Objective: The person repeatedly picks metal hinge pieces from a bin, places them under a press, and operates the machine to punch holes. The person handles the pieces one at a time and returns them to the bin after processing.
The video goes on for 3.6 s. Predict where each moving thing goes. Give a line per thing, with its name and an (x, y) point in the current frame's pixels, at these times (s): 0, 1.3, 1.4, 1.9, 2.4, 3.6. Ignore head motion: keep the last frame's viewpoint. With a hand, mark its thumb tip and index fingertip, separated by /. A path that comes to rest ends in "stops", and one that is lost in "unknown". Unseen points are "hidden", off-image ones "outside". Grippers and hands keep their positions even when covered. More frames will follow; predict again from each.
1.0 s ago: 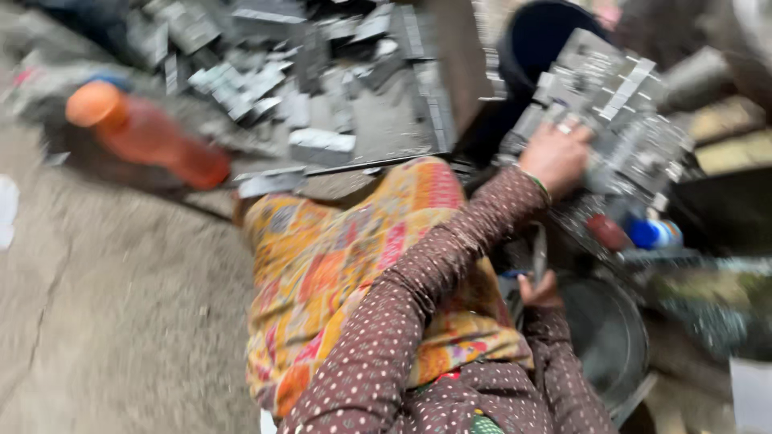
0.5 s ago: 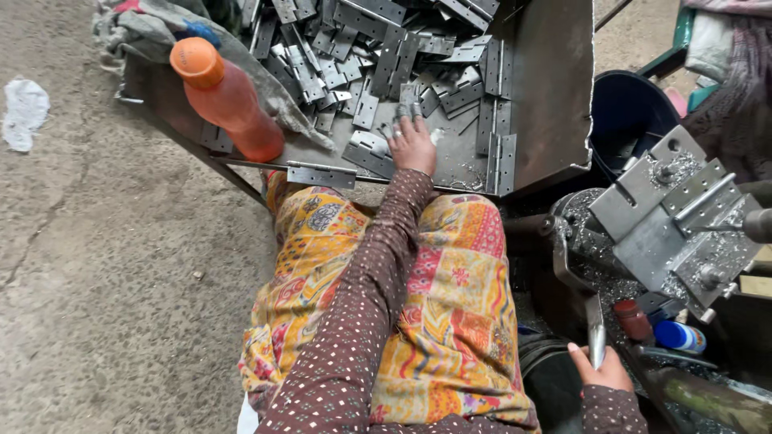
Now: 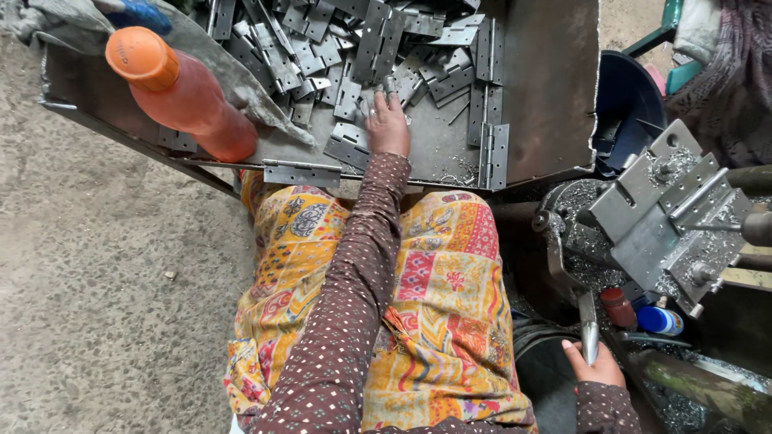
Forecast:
steel butt hinge: (396, 88) (634, 224) (625, 225) (597, 241) (590, 348) (579, 335)
left hand: (394, 109)/(391, 84) (590, 225)/(614, 215) (580, 225)/(603, 216) (563, 256)/(576, 229) (556, 346)/(581, 326) (554, 328)/(564, 322)
right hand: (564, 343)/(574, 351) (534, 329)/(551, 337) (533, 329)/(551, 336) (538, 328)/(561, 326) (608, 361)/(608, 332) (602, 355)/(606, 338)

